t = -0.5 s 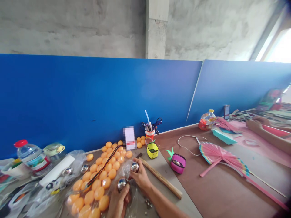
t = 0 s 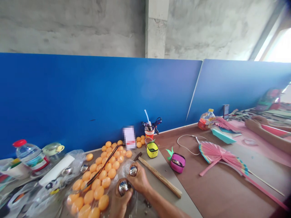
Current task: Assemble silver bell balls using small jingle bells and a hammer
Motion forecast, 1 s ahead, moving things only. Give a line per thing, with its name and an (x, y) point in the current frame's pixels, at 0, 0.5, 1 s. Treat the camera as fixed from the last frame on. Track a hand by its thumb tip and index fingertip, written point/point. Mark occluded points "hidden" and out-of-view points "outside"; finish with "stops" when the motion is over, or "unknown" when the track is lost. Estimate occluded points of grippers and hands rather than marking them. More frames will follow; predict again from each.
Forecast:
right hand: (130, 176)/(131, 171) (130, 177)/(131, 173) (134, 165)/(132, 164)

